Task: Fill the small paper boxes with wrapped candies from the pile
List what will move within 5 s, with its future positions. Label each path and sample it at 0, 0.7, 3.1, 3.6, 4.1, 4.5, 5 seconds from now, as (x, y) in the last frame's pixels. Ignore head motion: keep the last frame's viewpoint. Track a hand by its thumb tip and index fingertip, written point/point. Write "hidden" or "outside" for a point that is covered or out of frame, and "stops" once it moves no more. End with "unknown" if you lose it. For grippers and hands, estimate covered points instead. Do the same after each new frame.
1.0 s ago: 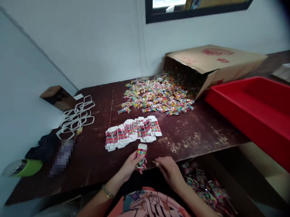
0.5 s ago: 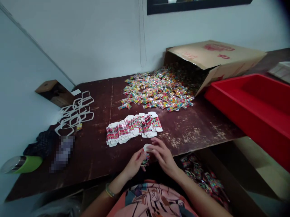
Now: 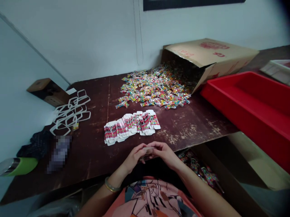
small colorful paper box: (154, 120) (154, 120) (151, 163) (154, 171) (152, 170) stops
right hand: (150, 150)/(147, 148) (151, 150)/(145, 144) (156, 158)/(154, 156) (157, 165)/(151, 159) (151, 158)/(151, 167) (151, 156)/(149, 166) (155, 153)/(149, 150)

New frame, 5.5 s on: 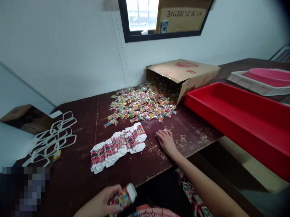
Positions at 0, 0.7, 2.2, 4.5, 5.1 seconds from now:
small colorful paper box: (122, 198) (142, 174) (139, 180) hidden hidden
small colorful paper box: (140, 132) (140, 132) (140, 132) (138, 180) (144, 193)
wrapped candy: (157, 135) (142, 160) hidden hidden hidden
left hand: (121, 206)/(126, 195) (148, 179)/(147, 166) (140, 171)/(145, 169) unknown
right hand: (159, 137)/(155, 133) (145, 156)/(145, 158) (141, 173)/(137, 171) (141, 184)/(142, 181) (148, 179)/(147, 178)

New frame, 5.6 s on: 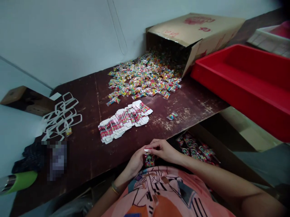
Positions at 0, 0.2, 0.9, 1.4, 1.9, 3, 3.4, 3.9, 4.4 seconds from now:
small colorful paper box: (149, 159) (150, 157) (150, 157) (136, 138) (147, 143) (147, 146) hidden hidden hidden
small colorful paper box: (144, 108) (144, 108) (144, 108) (144, 108) (144, 108) (144, 108) (144, 108) (137, 134) (143, 147)
wrapped candy: (172, 116) (172, 116) (172, 116) (153, 146) (147, 129) hidden hidden hidden hidden
left hand: (148, 151)/(153, 146) (150, 156)/(154, 145) (152, 155)/(152, 143) (138, 142)/(136, 140) (151, 150)/(150, 139) (150, 144)/(152, 137) (145, 140)/(148, 137) (139, 138)/(144, 134) (148, 149)/(149, 146)
right hand: (148, 149)/(147, 152) (150, 148)/(147, 148) (156, 149)/(148, 151) (155, 147)/(151, 141) (149, 131)/(149, 131) (150, 142)/(145, 137) (159, 123)/(154, 120) (149, 140)/(144, 138) (145, 143)/(142, 137)

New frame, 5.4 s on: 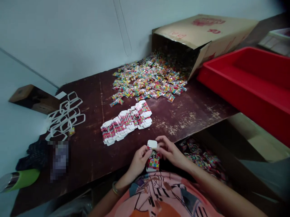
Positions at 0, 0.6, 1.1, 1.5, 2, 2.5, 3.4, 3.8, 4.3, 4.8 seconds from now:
small colorful paper box: (153, 158) (156, 170) (159, 167) (156, 168) (133, 153) (147, 146) (151, 151) (150, 150) (171, 153) hidden
left hand: (153, 150)/(153, 153) (156, 160)/(160, 156) (157, 165)/(162, 159) (156, 162)/(159, 153) (136, 157)/(137, 150) (152, 150)/(150, 140) (150, 147)/(154, 147) (150, 148)/(155, 146) (155, 151)/(158, 144) (150, 152)/(153, 148)
right hand: (157, 149)/(156, 144) (153, 158)/(154, 162) (158, 156)/(155, 157) (159, 161)/(152, 157) (164, 113)/(163, 106) (161, 141)/(158, 134) (152, 150)/(150, 147) (152, 146)/(146, 145) (167, 146)/(162, 147) (145, 109)/(144, 108)

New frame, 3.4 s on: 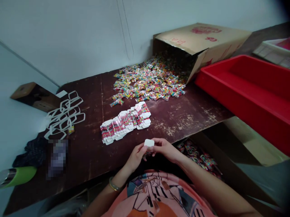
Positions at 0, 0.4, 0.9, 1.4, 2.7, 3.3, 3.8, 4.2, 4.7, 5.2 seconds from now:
small colorful paper box: (149, 149) (148, 149) (169, 152) hidden hidden hidden hidden hidden hidden hidden
small colorful paper box: (144, 110) (144, 110) (144, 110) (141, 108) (153, 154) (151, 164) (150, 161) (132, 162) (148, 140) (145, 147)
wrapped candy: hidden hidden hidden hidden hidden hidden hidden hidden (165, 120) (146, 140)
left hand: (148, 147)/(152, 146) (148, 147)/(153, 145) (153, 149)/(156, 144) (148, 150)/(151, 148) (151, 149)/(145, 143) (149, 156)/(150, 144) (150, 160)/(150, 144) (130, 168)/(132, 163) (151, 144)/(150, 137) (152, 150)/(152, 145)
right hand: (150, 149)/(148, 147) (150, 145)/(144, 144) (164, 145)/(160, 146) (145, 109)/(143, 109) (156, 145)/(157, 143) (149, 153)/(149, 158) (152, 156)/(147, 153) (173, 96)/(172, 92) (167, 120)/(165, 118) (149, 139)/(145, 138)

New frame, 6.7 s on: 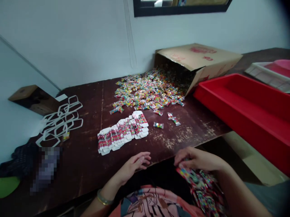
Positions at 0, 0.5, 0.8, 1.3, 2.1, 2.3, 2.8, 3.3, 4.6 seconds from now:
small colorful paper box: (141, 119) (139, 119) (139, 117) (139, 169) (144, 169) (146, 174) (146, 180) (143, 182) (145, 166)
left hand: (145, 159)/(150, 155) (145, 164)/(148, 162) (141, 158)/(146, 157) (145, 169)/(147, 166) (149, 167)/(146, 168) (148, 172)/(146, 173) (146, 168)/(149, 173) (145, 180)/(150, 167) (150, 175)/(150, 161)
right hand: (175, 163)/(170, 162) (142, 124)/(141, 122) (143, 123)/(143, 124) (141, 159)/(136, 154) (147, 164)/(147, 162) (151, 162)/(149, 160) (145, 164)/(149, 174) (147, 178)/(140, 173) (151, 160)/(147, 160)

